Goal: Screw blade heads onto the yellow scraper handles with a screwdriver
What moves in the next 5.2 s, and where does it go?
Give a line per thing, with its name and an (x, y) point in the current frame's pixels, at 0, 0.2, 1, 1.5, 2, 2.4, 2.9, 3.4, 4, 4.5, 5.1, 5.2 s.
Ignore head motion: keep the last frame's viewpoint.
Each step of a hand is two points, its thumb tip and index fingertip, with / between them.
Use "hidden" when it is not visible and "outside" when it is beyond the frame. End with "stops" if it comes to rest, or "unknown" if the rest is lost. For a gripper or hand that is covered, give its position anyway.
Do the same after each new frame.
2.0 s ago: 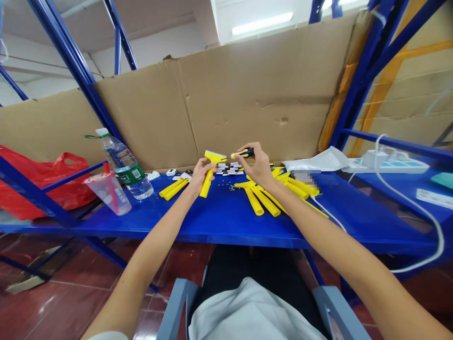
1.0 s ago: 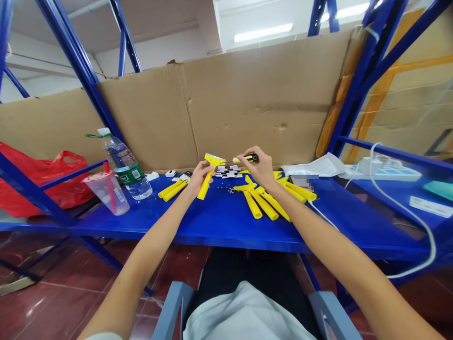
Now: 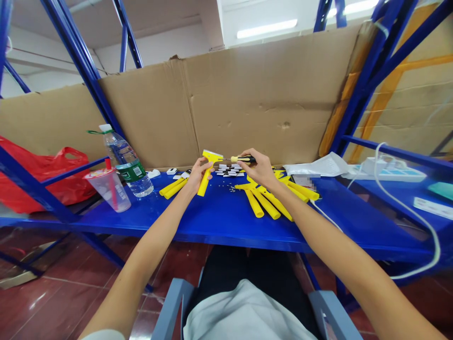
right hand: (237, 161)/(241, 159) (238, 158)/(244, 159) (237, 162)/(243, 156) (239, 158)/(246, 153) (237, 160)/(246, 152) (239, 158)/(247, 150) (239, 159)/(246, 150) (238, 157)/(247, 155) stops

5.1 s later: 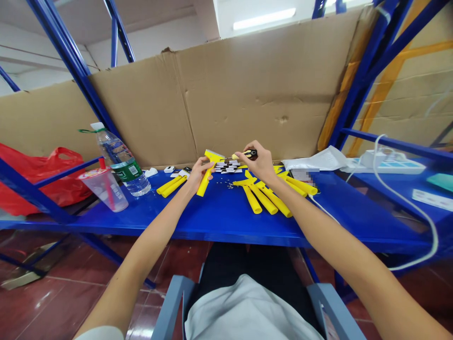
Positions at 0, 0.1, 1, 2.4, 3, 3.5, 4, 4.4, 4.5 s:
yellow T-shaped scraper: (208, 172) (208, 171) (207, 178) (207, 188) stops
black and yellow screwdriver: (243, 155) (242, 154) (240, 155) (233, 162) (233, 162) (233, 163) stops
left hand: (216, 164)/(208, 160) (215, 163)/(208, 159) (216, 171)/(214, 168) (217, 183)/(216, 178) stops
right hand: (236, 153)/(246, 153) (235, 155)/(244, 151) (234, 159)/(237, 147) (227, 168)/(229, 155) (226, 167)/(228, 154) (225, 169)/(228, 158) stops

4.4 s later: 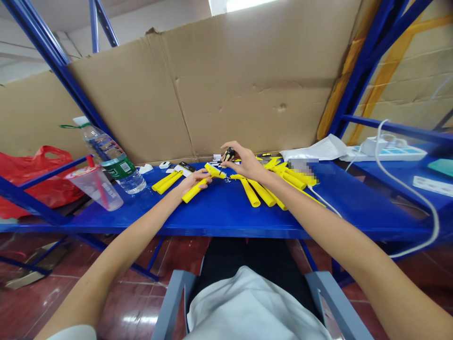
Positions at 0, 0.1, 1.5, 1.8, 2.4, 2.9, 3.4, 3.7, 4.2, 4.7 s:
right hand: (220, 164)/(222, 151) (220, 164)/(220, 152) (223, 163)/(224, 154) (221, 162)/(224, 150) (222, 162)/(225, 154) (221, 163)/(225, 155) (223, 156)/(231, 146) (222, 158)/(229, 148) (220, 161)/(226, 153) (219, 162)/(224, 155)

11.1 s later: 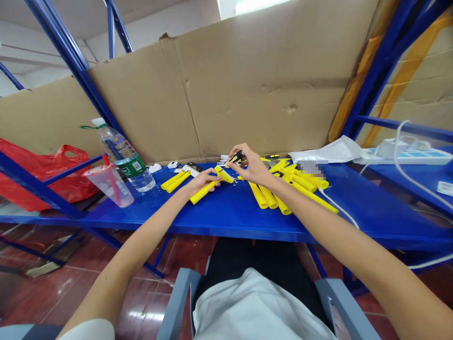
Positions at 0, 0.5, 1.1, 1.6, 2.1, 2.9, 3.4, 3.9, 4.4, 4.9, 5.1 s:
left hand: (222, 178)/(217, 174) (222, 178)/(216, 174) (222, 178)/(215, 173) (222, 178)/(215, 172) (223, 177)/(215, 172) (219, 173)/(212, 169) stops

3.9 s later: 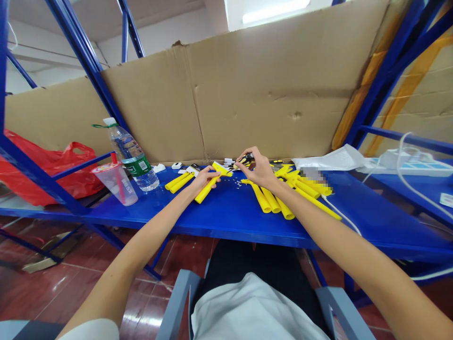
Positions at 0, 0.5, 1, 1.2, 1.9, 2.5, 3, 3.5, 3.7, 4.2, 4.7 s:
black and yellow screwdriver: (243, 161) (243, 159) (244, 161) (244, 162) (243, 163) (247, 160) (244, 162) (245, 165) (247, 164) (246, 167) (246, 170)
right hand: (234, 165)/(242, 158) (235, 163)/(242, 155) (238, 162)/(241, 156) (237, 163)/(242, 160) (239, 166)/(240, 164) (237, 162)/(244, 148) (235, 165)/(243, 162) (239, 170)/(241, 162) (237, 166)/(245, 165) (238, 172)/(241, 167) (242, 177)/(239, 167)

